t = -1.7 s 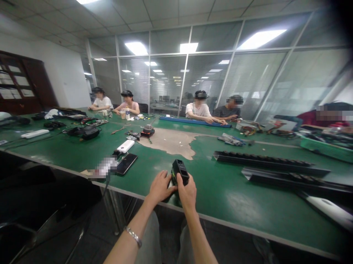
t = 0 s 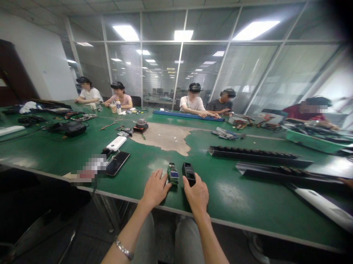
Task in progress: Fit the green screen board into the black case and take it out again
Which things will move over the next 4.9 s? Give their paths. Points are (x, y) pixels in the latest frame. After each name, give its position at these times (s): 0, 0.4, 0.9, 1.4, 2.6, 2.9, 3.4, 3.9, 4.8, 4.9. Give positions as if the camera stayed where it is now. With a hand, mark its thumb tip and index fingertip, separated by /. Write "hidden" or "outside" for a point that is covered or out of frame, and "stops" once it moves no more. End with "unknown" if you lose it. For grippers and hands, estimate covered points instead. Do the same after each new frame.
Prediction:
black plastic case: (189, 174) (177, 167) (173, 169) (173, 173) (187, 170) (188, 173) (188, 175) (187, 173) (169, 172) (170, 173)
left hand: (171, 183)/(169, 174) (171, 186)/(168, 174) (170, 186)/(166, 172) (167, 186)/(166, 172) (170, 183)/(168, 173) (170, 183)/(168, 172) (171, 183)/(167, 172) (169, 183)/(168, 174) (165, 184)/(163, 168) (164, 184)/(162, 167)
right hand: (185, 177)/(194, 173) (175, 169)/(181, 167) (171, 173)/(178, 171) (170, 179)/(183, 170) (186, 173)/(195, 170) (187, 177)/(196, 174) (184, 180)/(198, 176) (185, 177)/(193, 175) (168, 176)/(175, 176) (168, 178)/(175, 178)

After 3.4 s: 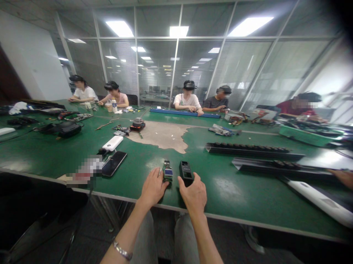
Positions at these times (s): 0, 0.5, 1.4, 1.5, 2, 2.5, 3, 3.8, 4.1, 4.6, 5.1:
black plastic case: (186, 172) (185, 171) (167, 170) (168, 171) (168, 171) (179, 164) (185, 173) (185, 172) (173, 166) (168, 168) (168, 172)
left hand: (169, 182)/(165, 171) (167, 181)/(166, 172) (163, 182)/(160, 166) (162, 182)/(160, 166) (163, 180)/(157, 163) (166, 184)/(161, 169) (168, 183)/(165, 172) (167, 183)/(166, 174) (166, 183)/(166, 175) (164, 182)/(160, 167) (162, 183)/(158, 165)
right hand: (182, 178)/(196, 173) (183, 175)/(191, 173) (165, 174)/(173, 174) (166, 176)/(173, 176) (165, 175)/(173, 174) (177, 169)/(185, 166) (184, 177)/(192, 175) (183, 176)/(191, 175) (173, 169)/(179, 168) (166, 172)/(173, 172) (165, 178)/(178, 171)

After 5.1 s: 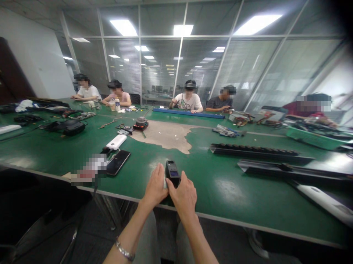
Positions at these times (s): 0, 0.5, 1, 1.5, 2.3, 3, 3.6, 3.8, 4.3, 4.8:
black plastic case: (173, 172) (173, 169) (189, 169) (189, 173) (189, 173) (189, 173) (186, 167) (178, 165) (172, 170) (172, 171)
left hand: (167, 183)/(163, 165) (170, 183)/(163, 165) (172, 186)/(163, 165) (173, 184)/(163, 168) (172, 186)/(166, 171) (173, 184)/(168, 173) (171, 185)/(168, 173) (171, 185)/(163, 167) stops
right hand: (170, 179)/(183, 172) (171, 173)/(177, 172) (188, 174)/(195, 172) (186, 178)/(201, 173) (184, 178)/(203, 169) (189, 178)/(201, 171) (186, 173)/(194, 168) (177, 169)/(185, 165) (170, 176)/(178, 173) (169, 176)/(179, 172)

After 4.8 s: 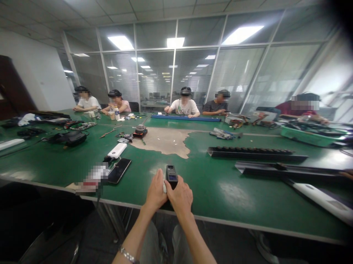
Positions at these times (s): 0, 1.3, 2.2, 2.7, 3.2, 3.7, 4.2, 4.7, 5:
black plastic case: (172, 176) (190, 177) (191, 177) (178, 172) (172, 174) (172, 178) (172, 177) (175, 169) (189, 170)
left hand: (166, 184)/(162, 170) (172, 189)/(164, 175) (172, 190)/(168, 180) (171, 190)/(169, 181) (170, 189)/(164, 173) (167, 189)/(161, 171) (167, 186)/(162, 170) (173, 191)/(162, 170) (174, 192)/(162, 170)
right hand: (169, 181)/(178, 177) (189, 181)/(195, 178) (189, 183)/(197, 179) (178, 175)/(183, 172) (171, 178)/(176, 176) (171, 185)/(177, 182) (170, 182)/(177, 180) (175, 174)/(181, 171) (188, 176)/(194, 171)

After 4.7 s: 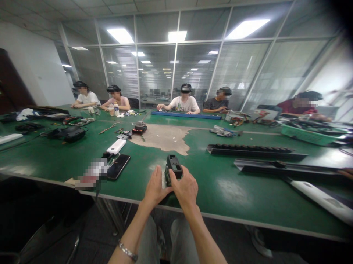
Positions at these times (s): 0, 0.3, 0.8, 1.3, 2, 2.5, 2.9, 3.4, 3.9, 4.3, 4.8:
black plastic case: (174, 166) (187, 167) (194, 176) (194, 175) (175, 166) (171, 173) (171, 174) (172, 169) (190, 168) (192, 175) (192, 175)
right hand: (173, 171)/(180, 167) (187, 172)/(193, 167) (193, 180)/(200, 177) (191, 181)/(206, 176) (174, 171)/(179, 169) (169, 178)/(175, 177) (169, 180)/(179, 174) (171, 175)/(175, 173) (189, 175)/(195, 170) (192, 181)/(198, 177) (191, 182)/(206, 176)

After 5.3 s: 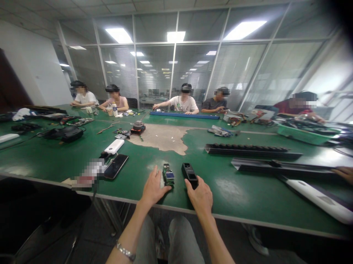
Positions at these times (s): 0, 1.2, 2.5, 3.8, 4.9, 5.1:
black plastic case: (190, 175) (169, 174) (189, 171) (189, 172) (170, 174) (170, 175)
right hand: (188, 180)/(197, 177) (168, 181)/(177, 175) (188, 176)/(194, 172) (188, 176)/(194, 174) (169, 179)/(175, 176) (168, 181)/(177, 176)

